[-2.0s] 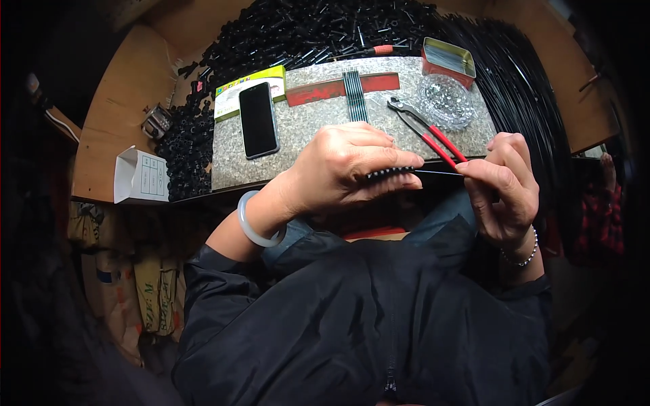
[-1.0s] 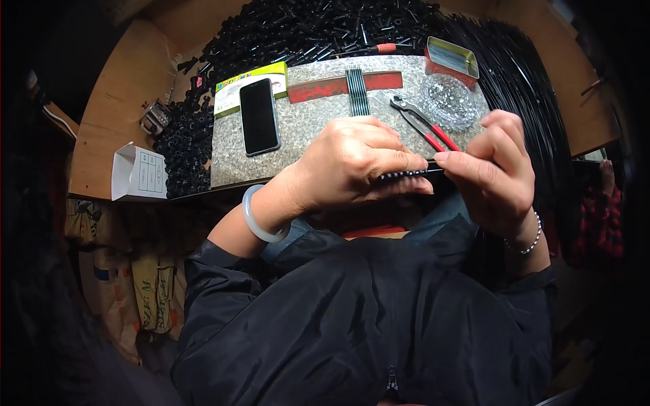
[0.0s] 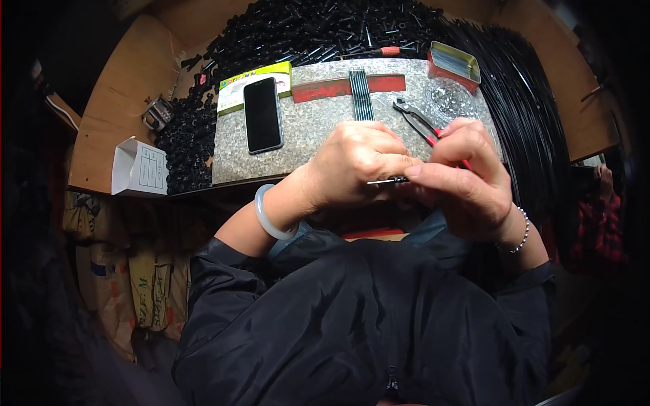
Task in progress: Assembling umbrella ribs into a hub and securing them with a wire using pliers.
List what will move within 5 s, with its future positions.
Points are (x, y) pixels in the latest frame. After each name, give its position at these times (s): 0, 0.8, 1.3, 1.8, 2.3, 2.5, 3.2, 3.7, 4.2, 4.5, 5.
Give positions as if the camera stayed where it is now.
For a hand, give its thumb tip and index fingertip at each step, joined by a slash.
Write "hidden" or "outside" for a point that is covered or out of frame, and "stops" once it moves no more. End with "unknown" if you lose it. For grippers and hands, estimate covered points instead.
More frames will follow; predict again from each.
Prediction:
bundle of black umbrella ribs: (363, 108) (485, 215) (272, 120) (395, 185) (409, 195) (403, 241) (412, 221) (415, 238) (410, 252) (413, 255) (403, 264)
thin metal wire: (386, 181) hidden hidden (426, 176) (407, 169) (416, 168) hidden hidden (406, 172) (408, 171) (387, 180)
black plastic umbrella hub with flared end: hidden hidden hidden hidden hidden hidden hidden (396, 32) (319, 125) (319, 182) (318, 203)
left hand: (416, 191)/(416, 168) (422, 217)/(415, 168) (379, 184)/(370, 178) (467, 199)/(441, 66) (456, 262)/(482, 209) (402, 70)/(385, 64) (413, 56)/(400, 40) (404, 35)/(396, 30) (338, 129)/(344, 118) (334, 185)/(344, 180) (338, 197)/(344, 199)
right hand: (421, 187)/(415, 170) (552, 225)/(530, 231) (406, 213)/(429, 177) (375, 213)/(372, 216) (409, 180)/(385, 192) (411, 177)/(389, 194) (417, 168)/(396, 183) (415, 173)/(393, 189) (408, 185)/(390, 192) (411, 184)/(398, 191) (400, 192)/(393, 196)

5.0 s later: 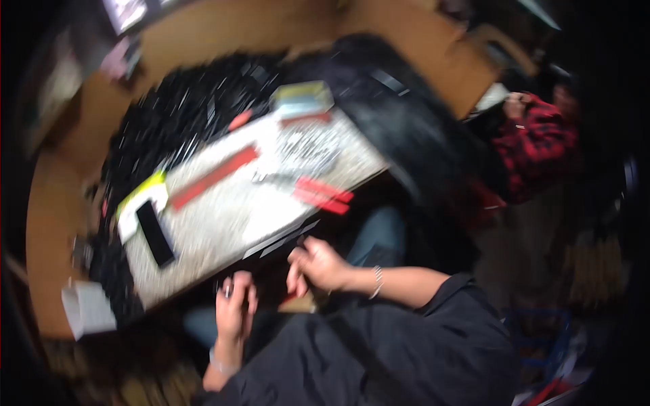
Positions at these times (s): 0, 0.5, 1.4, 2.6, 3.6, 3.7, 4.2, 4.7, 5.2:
bundle of black umbrella ribs: (330, 310) (317, 307) (314, 311) stops
thin metal wire: (279, 244) (292, 237) (285, 244) (293, 241) (286, 253) (284, 255) (283, 245) stops
black plastic umbrella hub with flared end: (227, 289) (231, 260) (238, 249) (247, 262) (243, 260) (242, 261) (231, 223) (259, 220) (256, 222)
small black plastic tube hub: hidden (243, 249) (258, 235) (273, 237) (274, 245) (272, 246) (272, 238) hidden hidden
left hand: (242, 278)/(250, 276) (245, 254)/(264, 245) (260, 242)/(272, 240) (279, 256)/(276, 235) (273, 262)/(274, 253) (273, 262)/(274, 254) (226, 218)/(248, 204) (256, 221)/(271, 210) (255, 226)/(272, 220)
right hand: (293, 250)/(294, 253) (295, 262)/(291, 264) (291, 265)/(286, 269) (300, 261)/(284, 270) (300, 255)/(279, 285) (298, 252)/(273, 281) (294, 252)/(302, 290) (297, 246)/(298, 286) (294, 248)/(297, 287)

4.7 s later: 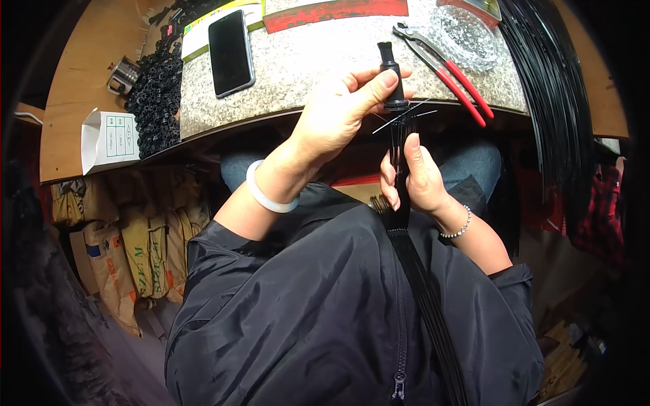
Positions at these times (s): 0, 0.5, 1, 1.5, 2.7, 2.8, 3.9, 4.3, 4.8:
bundle of black umbrella ribs: (399, 213) (397, 214) (397, 214) (398, 213) (397, 221) (397, 221) (389, 96) (366, 89) (365, 120)
thin metal wire: (399, 118) (396, 119) (400, 118) (401, 120) (410, 136) (410, 134) hidden hidden (379, 76)
black plastic umbrella hub with flared end: (391, 77) (386, 78) (386, 77) (392, 79) (423, 105) (423, 103) (373, 14) (392, 34) (384, 40)
left hand: (392, 74)/(407, 75) (388, 81)/(404, 87) (395, 98)/(405, 99) (403, 101)/(407, 107) (412, 153)/(426, 117) (411, 151)/(426, 116) (309, 47)/(380, 48) (390, 81)/(378, 59) (382, 82)/(374, 58)
right hand: (418, 133)/(390, 180) (415, 133)/(388, 181) (418, 135)/(390, 182) (419, 133)/(389, 179) (436, 148)/(403, 191) (436, 147)/(404, 191) (396, 91)/(369, 119) (379, 105)/(360, 114) (389, 108)/(378, 101)

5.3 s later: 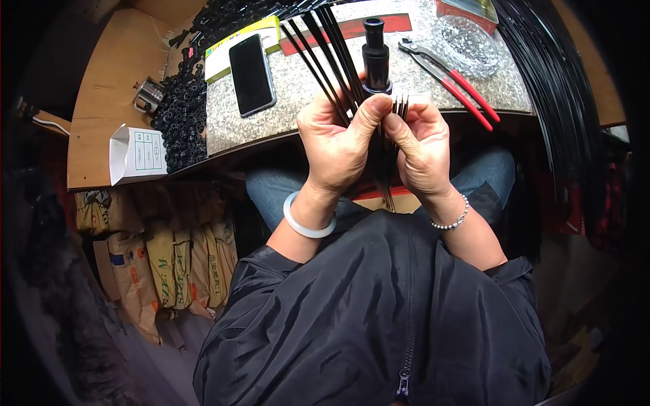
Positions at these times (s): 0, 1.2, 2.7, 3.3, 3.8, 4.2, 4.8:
bundle of black umbrella ribs: (374, 137) (371, 135) (316, 100) (322, 100) (336, 101) (292, 94) (311, 89)
thin metal wire: (380, 92) (378, 99) (360, 109) (367, 111) (381, 114) (325, 94) (341, 78)
black plastic umbrella hub with flared end: (376, 57) (361, 65) (337, 72) (340, 68) (362, 72) (294, 59) (314, 46)
red-handled pliers: (450, 80) (450, 80) (450, 80) (450, 80) (450, 80) (436, 67) (431, 111)
left hand: (385, 99)/(368, 72) (370, 106)/(369, 75) (378, 95)/(391, 75) (383, 93)/(391, 78) (385, 96)/(394, 69) (360, 92)/(375, 80) (367, 87)/(377, 75)
right hand: (395, 116)/(392, 107) (388, 116)/(392, 107) (360, 183)/(418, 51) (382, 140)/(388, 125) (404, 112)/(395, 117) (457, 93)/(465, 88) (467, 145)/(469, 116)

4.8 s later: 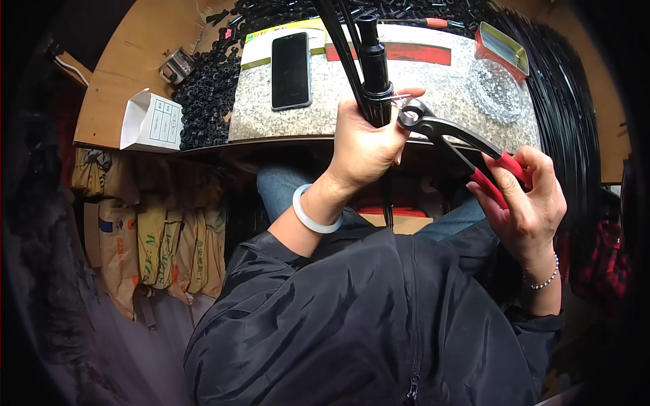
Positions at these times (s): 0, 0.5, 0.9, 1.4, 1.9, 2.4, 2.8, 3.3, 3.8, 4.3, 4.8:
bundle of black umbrella ribs: (361, 101) (370, 119) (375, 120) (380, 116) (384, 118) (378, 118) (369, 114) (371, 111) (371, 119) (371, 120) (371, 113)
thin metal wire: (391, 98) (406, 126) (410, 134) (414, 130) (418, 129) (412, 122) (403, 120) (405, 119) (405, 132) (407, 133) (405, 117)
black plastic umbrella hub with flared end: (374, 63) (393, 81) (401, 89) (406, 88) (409, 86) (400, 79) (388, 75) (390, 79) (393, 88) (394, 88) (396, 75)
red-handled pliers: (462, 147) (448, 191) (454, 193) (455, 174) (457, 171) (450, 186) (473, 167) (473, 155) (445, 195) (451, 181) (463, 158)
left hand: (413, 113)/(423, 105) (413, 144)/(436, 118) (421, 139)/(441, 127) (419, 154)/(440, 135) (426, 151)/(448, 134) (433, 131)/(442, 118) (425, 128)/(433, 109) (419, 128)/(432, 114) (415, 142)/(437, 120) (418, 150)/(437, 134) (403, 131)/(428, 109)
right hand: (486, 183)/(494, 159) (460, 276)/(468, 239) (461, 276)/(459, 227) (480, 215)/(476, 157) (484, 211)/(473, 163) (471, 222)/(455, 187) (492, 204)/(491, 174) (505, 189)/(516, 175) (449, 274)/(453, 217) (474, 223)/(461, 181) (495, 185)/(505, 161)

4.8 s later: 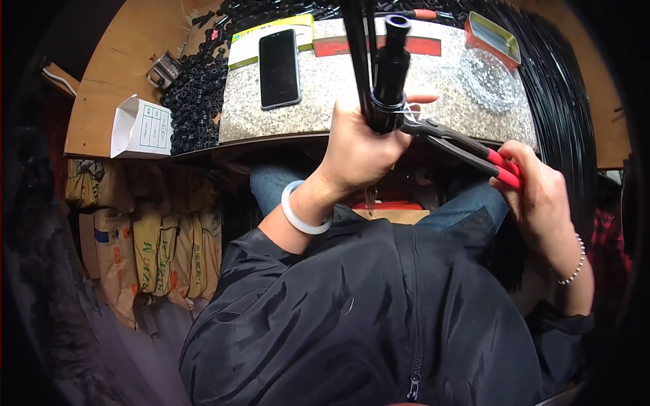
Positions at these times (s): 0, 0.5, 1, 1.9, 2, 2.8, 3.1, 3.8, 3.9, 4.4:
bundle of black umbrella ribs: (368, 107) (384, 105) (398, 115) (352, 102) (358, 102) (364, 118) (372, 114) (373, 115) (381, 115) (356, 109)
thin metal wire: (402, 110) (406, 114) (421, 140) (375, 103) (381, 101) (397, 134) (410, 138) (404, 132) (410, 133) (383, 126)
black plastic umbrella hub with flared end: (392, 67) (407, 76) (425, 106) (368, 65) (376, 62) (389, 95) (398, 99) (400, 94) (407, 95) (370, 90)
red-handled pliers: (462, 150) (489, 75) (498, 91) (471, 143) (471, 139) (455, 169) (455, 171) (447, 173) (446, 175) (477, 65)
left hand: (401, 124)/(426, 101) (438, 119)/(443, 100) (440, 155)/(454, 126) (400, 97)/(410, 82) (407, 96)/(415, 80) (420, 131)/(436, 114) (420, 128)/(436, 111) (418, 135)/(442, 115) (421, 135)/(445, 116) (418, 116)/(432, 100)
right hand: (495, 177)/(505, 152) (457, 145)/(456, 135) (429, 154)/(434, 135) (504, 178)/(513, 159) (504, 171)/(519, 156) (476, 218)/(477, 179) (473, 216)/(479, 170) (466, 204)/(447, 191) (462, 200)/(450, 223) (493, 87)/(501, 87)

